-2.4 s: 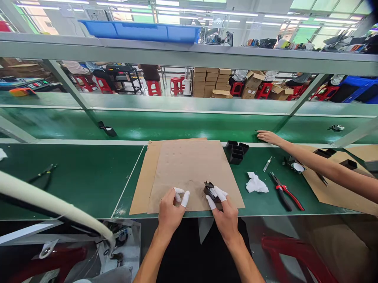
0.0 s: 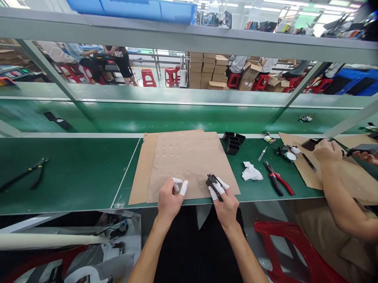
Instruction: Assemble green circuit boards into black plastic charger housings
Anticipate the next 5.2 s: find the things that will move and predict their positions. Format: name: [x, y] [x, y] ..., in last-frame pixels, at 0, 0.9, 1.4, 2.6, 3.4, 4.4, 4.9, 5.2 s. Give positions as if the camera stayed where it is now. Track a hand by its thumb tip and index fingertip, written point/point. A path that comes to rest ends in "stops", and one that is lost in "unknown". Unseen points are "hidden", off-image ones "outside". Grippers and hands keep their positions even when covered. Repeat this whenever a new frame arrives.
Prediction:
black charger housing with board inside: [213, 182] [210, 181] [211, 181] [181, 95] [135, 91] stops
left hand: [184, 182]/[182, 186] [184, 182]/[182, 186] [185, 182]/[182, 187] [183, 181]/[181, 187] [178, 181]/[177, 187] [144, 167]/[143, 163] [153, 174]/[145, 168] [148, 173]/[141, 169]
right hand: [213, 188]/[212, 181] [213, 189]/[215, 181] [213, 189]/[212, 182] [209, 126]/[208, 126] [200, 135]/[204, 132] [214, 172]/[217, 162] [215, 172]/[216, 164] [214, 170]/[214, 162]

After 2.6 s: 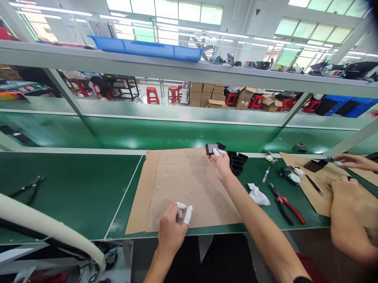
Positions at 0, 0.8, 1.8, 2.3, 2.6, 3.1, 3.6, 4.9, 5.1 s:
black charger housing with board inside: [213, 149] [171, 144] stops
stack of brown cardboard sheets: [188, 189] [188, 189] [187, 186] [188, 191] [185, 189] [184, 189] [187, 193] [191, 206] [190, 205]
left hand: [188, 207]/[186, 214] [184, 207]/[182, 214] [148, 189]/[146, 184] [157, 198]/[148, 190] [151, 196]/[144, 190] [154, 199]/[147, 193] [152, 198]/[145, 191] [142, 199]/[140, 198] [142, 199]/[141, 199]
right hand: [214, 146]/[213, 146] [204, 154]/[208, 151] [220, 196]/[223, 184] [222, 196]/[222, 187] [220, 194]/[220, 185] [220, 193]/[220, 186] [226, 189]/[224, 185] [235, 192]/[233, 190] [233, 190]/[232, 189]

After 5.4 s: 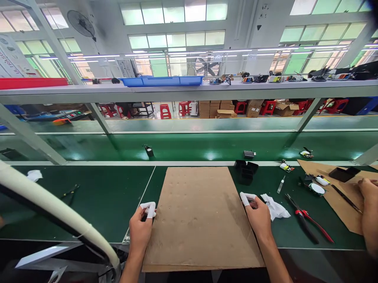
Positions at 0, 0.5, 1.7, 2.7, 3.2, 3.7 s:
left hand: [154, 206]/[154, 205] [155, 206]/[155, 203] [158, 205]/[157, 201] [158, 205]/[158, 201] [164, 205]/[164, 200] [170, 209]/[168, 203]
right hand: [242, 196]/[242, 197] [240, 195]/[240, 194] [242, 194]/[241, 194] [241, 194]/[240, 193] [233, 202]/[234, 194] [193, 281]/[187, 277]

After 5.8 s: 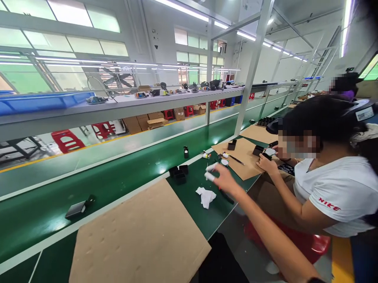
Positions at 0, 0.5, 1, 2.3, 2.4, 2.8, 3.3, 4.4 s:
green circuit board with white pad and black cap: [224, 162] [219, 162] [194, 255] outside outside outside outside outside
right hand: [206, 179]/[206, 176] [216, 159]/[217, 157] [182, 282]/[191, 246] outside outside outside outside outside

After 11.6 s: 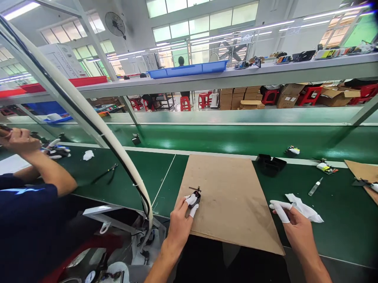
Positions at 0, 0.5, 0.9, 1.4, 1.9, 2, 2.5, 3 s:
black plastic charger housing: [194, 198] [193, 203] [195, 200] [194, 202] [185, 198] [181, 199] [204, 161] [205, 139]
left hand: [194, 204]/[197, 199] [195, 205]/[192, 196] [197, 208]/[198, 197] [196, 207]/[195, 200] [178, 199]/[180, 196] [174, 201]/[177, 196] [205, 161]/[196, 158] [215, 138]/[208, 134]
right hand: [273, 210]/[272, 205] [274, 208]/[274, 207] [274, 207]/[273, 206] [274, 209]/[272, 205] [274, 207]/[273, 204] [274, 208]/[274, 205] [274, 203]/[271, 201] [273, 197]/[269, 199]

